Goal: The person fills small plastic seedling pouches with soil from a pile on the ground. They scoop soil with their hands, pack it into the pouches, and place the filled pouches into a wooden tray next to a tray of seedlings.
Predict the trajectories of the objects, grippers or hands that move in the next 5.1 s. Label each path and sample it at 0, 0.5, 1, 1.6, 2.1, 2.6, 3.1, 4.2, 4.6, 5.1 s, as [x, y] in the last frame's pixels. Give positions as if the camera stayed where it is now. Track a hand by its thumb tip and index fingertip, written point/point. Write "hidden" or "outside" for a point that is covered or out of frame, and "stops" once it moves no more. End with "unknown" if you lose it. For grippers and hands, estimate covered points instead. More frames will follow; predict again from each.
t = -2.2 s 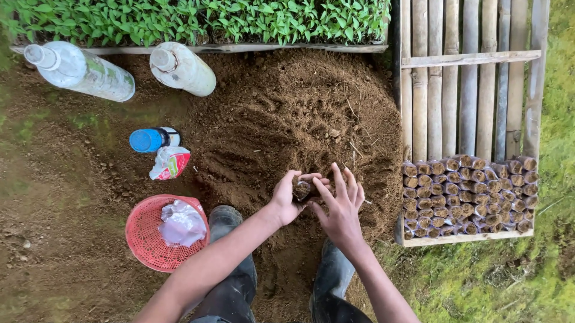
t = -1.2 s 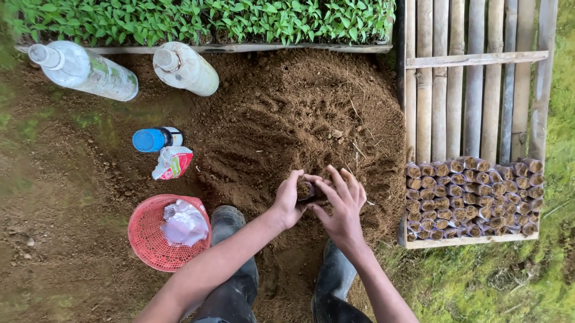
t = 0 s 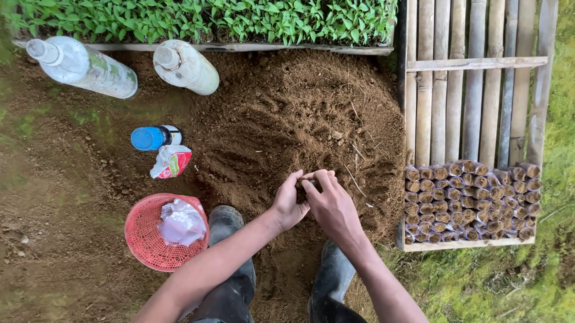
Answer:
small soil-filled plastic seedling pouch: [304, 188] [307, 189] [310, 198] [313, 201] [310, 199] [305, 199] [306, 199] [282, 178] stops
left hand: [305, 168]/[322, 173] [306, 170]/[328, 172] [308, 174]/[329, 175] [316, 176]/[341, 180] [313, 178]/[334, 181] [314, 173]/[335, 177] [313, 176]/[333, 180] [281, 157]/[297, 155] [281, 157]/[297, 155] [284, 159]/[301, 158]
right hand: [310, 195]/[304, 184] [301, 202]/[300, 189] [317, 212]/[328, 183] [325, 205]/[324, 201] [316, 212]/[317, 197] [299, 229]/[306, 195] [298, 230]/[307, 197] [347, 185]/[351, 178] [341, 186]/[340, 187] [321, 189]/[319, 186]

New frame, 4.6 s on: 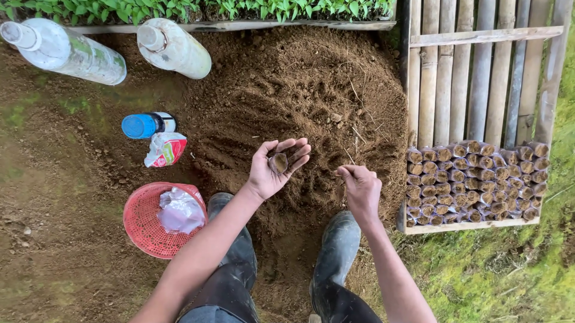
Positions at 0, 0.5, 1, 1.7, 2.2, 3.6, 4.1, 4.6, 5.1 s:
small soil-filled plastic seedling pouch: [279, 162] [282, 165] [300, 176] [273, 157] [285, 165] [303, 176] [302, 177] [263, 148] [281, 160]
left hand: [276, 141]/[293, 138] [280, 143]/[297, 142] [303, 153]/[324, 155] [270, 136]/[287, 131] [284, 143]/[301, 140] [306, 151]/[328, 152] [303, 153]/[324, 155] [260, 126]/[276, 120] [281, 136]/[298, 134]
right hand: [340, 170]/[339, 170] [320, 173]/[318, 170] [295, 186]/[304, 170] [292, 203]/[275, 188] [328, 168]/[330, 162] [297, 201]/[308, 168] [297, 198]/[309, 167] [311, 188]/[306, 174] [323, 168]/[322, 162]

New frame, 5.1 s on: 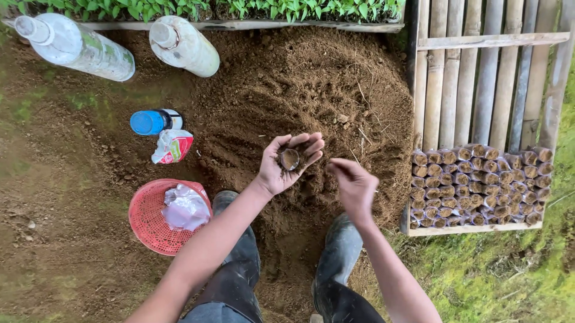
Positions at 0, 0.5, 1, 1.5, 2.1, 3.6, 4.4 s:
small soil-filled plastic seedling pouch: [288, 159] [309, 166] [294, 160] [309, 164] [318, 175] [315, 178] [317, 181]
left hand: [288, 136]/[306, 133] [308, 142]/[329, 141] [293, 137]/[311, 135] [309, 142]/[329, 141] [322, 151]/[348, 154] [320, 153]/[342, 159] [326, 155]/[347, 161]
right hand: [330, 167]/[329, 161] [324, 178]/[337, 165] [305, 191]/[298, 186] [329, 176]/[331, 171] [307, 201]/[318, 169] [321, 192]/[321, 177] [319, 191]/[317, 187]

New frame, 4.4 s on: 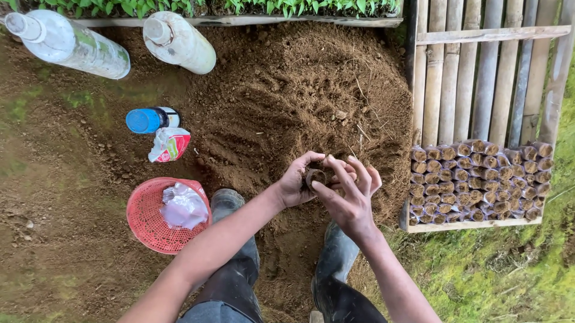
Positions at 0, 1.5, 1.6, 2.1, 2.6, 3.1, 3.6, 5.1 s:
small soil-filled plastic seedling pouch: [315, 179] [269, 149] [270, 150] [282, 159] [278, 154] [274, 154] [287, 158] [308, 173]
left hand: [325, 152]/[346, 158] [266, 125]/[283, 121] [266, 126]/[284, 121] [281, 135]/[300, 132] [275, 133]/[293, 127] [271, 131]/[287, 126] [286, 135]/[304, 132] [313, 147]/[334, 149]
right hand: [318, 189]/[315, 185] [293, 181]/[285, 176] [297, 177]/[293, 173] [319, 168]/[322, 164] [315, 172]/[318, 160] [316, 165]/[317, 160] [340, 163]/[337, 162] [297, 204]/[305, 170]

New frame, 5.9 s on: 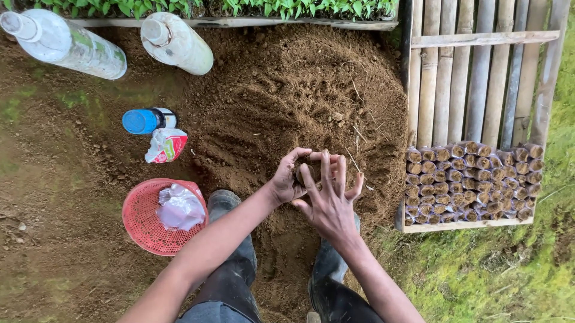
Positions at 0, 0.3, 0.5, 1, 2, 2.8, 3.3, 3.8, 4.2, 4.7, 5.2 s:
small soil-filled plastic seedling pouch: [305, 174] [303, 174] [304, 174] [303, 171] [327, 171] [366, 164] [538, 152] [508, 152] [513, 150] [510, 151] [535, 153]
left hand: [310, 146]/[332, 150] [309, 147]/[331, 152] [308, 149]/[329, 154] [309, 152]/[333, 152] [306, 148]/[305, 133] [306, 152]/[309, 129] [315, 157]/[318, 134] [312, 154]/[312, 131] [310, 154]/[311, 130] [310, 153]/[310, 131] [315, 156]/[312, 129]
right hand: [294, 204]/[302, 165] [292, 205]/[298, 167] [303, 192]/[324, 161] [299, 187]/[297, 166] [322, 178]/[326, 164] [353, 170]/[357, 157] [516, 149]/[531, 141] [488, 146]/[497, 145] [498, 140]/[499, 145] [500, 143]/[498, 141] [458, 159]/[450, 156]

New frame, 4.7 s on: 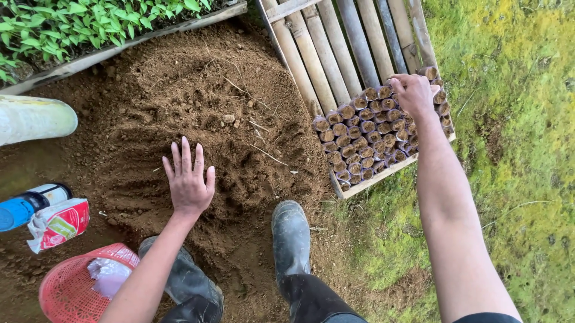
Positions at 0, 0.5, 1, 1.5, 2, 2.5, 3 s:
left hand: [212, 166]/[201, 144] [214, 168]/[200, 143] [201, 184]/[182, 161] [155, 180]/[135, 159] [166, 184]/[151, 167] [118, 185]/[163, 150] [140, 184]/[182, 169]
right hand: [392, 79]/[391, 77] [337, 118]/[331, 117] [208, 209]/[203, 181] [179, 234]/[165, 204] [196, 202]/[180, 189] [180, 236]/[166, 206] [198, 234]/[188, 179]

